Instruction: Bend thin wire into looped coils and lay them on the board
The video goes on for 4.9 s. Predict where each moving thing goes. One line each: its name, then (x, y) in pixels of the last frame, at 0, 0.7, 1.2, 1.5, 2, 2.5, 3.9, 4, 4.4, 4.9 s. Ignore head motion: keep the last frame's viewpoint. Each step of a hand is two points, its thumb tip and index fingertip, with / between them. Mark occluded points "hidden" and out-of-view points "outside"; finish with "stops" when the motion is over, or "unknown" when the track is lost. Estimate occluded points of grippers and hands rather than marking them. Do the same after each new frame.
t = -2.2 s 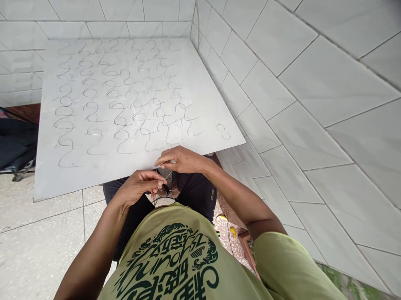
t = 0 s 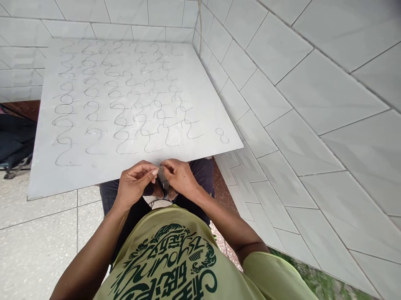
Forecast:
left hand: (159, 172)/(158, 171) (155, 164)/(156, 164) (161, 172)/(161, 173) (158, 174)/(160, 170) (156, 176)/(158, 174) (151, 168)/(152, 165) (155, 163)/(158, 162) (155, 164)/(157, 164) (156, 163)/(157, 164) (155, 152)/(152, 149)
right hand: (164, 168)/(162, 173) (164, 161)/(159, 157) (161, 155)/(159, 155) (165, 158)/(159, 153) (166, 159)/(159, 158) (171, 160)/(167, 169) (165, 167)/(163, 173) (166, 167)/(163, 174) (165, 166)/(165, 175) (169, 165)/(167, 173)

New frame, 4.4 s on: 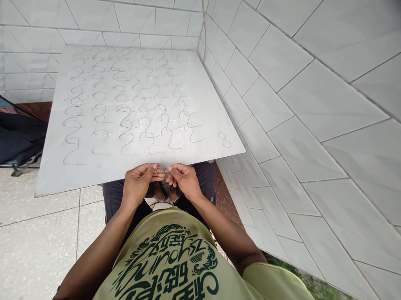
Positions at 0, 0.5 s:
left hand: (159, 165)/(160, 166) (159, 154)/(156, 151)

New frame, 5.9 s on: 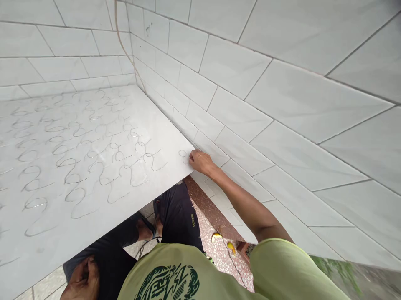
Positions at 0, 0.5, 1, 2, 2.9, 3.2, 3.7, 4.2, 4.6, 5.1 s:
thin metal wire: (185, 156) (183, 167) (181, 175) (129, 226) (119, 218) (117, 210) (108, 213) (102, 220) (106, 224) (100, 224)
left hand: (94, 256)/(92, 261) (91, 263)/(92, 264) (100, 263)/(101, 259) (115, 221)/(122, 216) (115, 230)/(117, 221) (120, 229)/(120, 223) (114, 229)/(112, 225) (108, 229)/(109, 229) (110, 230)/(109, 231) (109, 233)/(109, 234)
right hand: (193, 159)/(192, 158) (186, 184)/(185, 173) (190, 174)/(187, 176) (140, 208)/(140, 214) (126, 220)/(123, 222) (128, 211)/(123, 211) (125, 208)/(125, 208) (120, 214)/(123, 220) (119, 223)/(121, 220) (121, 226)/(120, 226)

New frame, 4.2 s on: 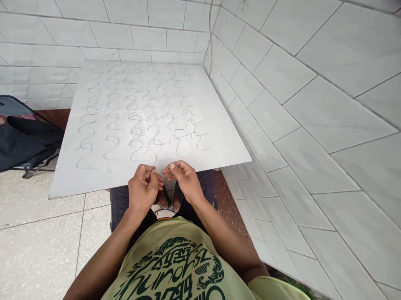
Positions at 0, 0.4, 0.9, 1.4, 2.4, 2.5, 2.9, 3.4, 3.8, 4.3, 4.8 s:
right hand: (170, 164)/(169, 171) (169, 170)/(167, 170) (171, 173)/(167, 174) (171, 173)/(167, 174) (167, 178)/(162, 178) (168, 177)/(163, 177) (167, 175)/(166, 175) (167, 176)/(166, 174) (164, 183)/(160, 179) (167, 163)/(163, 161) (170, 162)/(165, 165)

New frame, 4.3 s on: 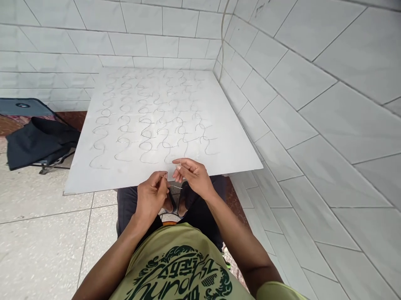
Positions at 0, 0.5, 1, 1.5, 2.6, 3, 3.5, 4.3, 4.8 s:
thin metal wire: (169, 167) (169, 169) (170, 169) (166, 171) (171, 172) (171, 168) (168, 169) (162, 166) (161, 166)
left hand: (166, 178)/(169, 176) (169, 179)/(170, 178) (171, 175)/(169, 179) (167, 184)/(168, 180) (160, 169)/(165, 171) (155, 164)/(163, 165) (154, 161)/(156, 166) (149, 151)/(162, 154) (145, 149)/(156, 168)
right hand: (176, 166)/(172, 164) (179, 165)/(174, 168) (179, 180)/(173, 180) (182, 178)/(173, 187) (183, 178)/(179, 189) (184, 173)/(177, 183) (178, 176)/(173, 187) (177, 174)/(169, 184) (172, 178)/(165, 188)

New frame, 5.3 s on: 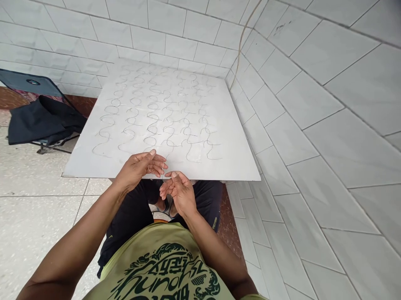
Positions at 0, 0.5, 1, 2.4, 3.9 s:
left hand: (157, 152)/(164, 162) (152, 154)/(155, 148) (160, 177)/(169, 168) (159, 158)/(166, 154) (171, 153)/(171, 154)
right hand: (174, 172)/(167, 177) (178, 172)/(171, 179) (187, 174)/(176, 181) (185, 176)/(175, 182) (189, 174)/(178, 179)

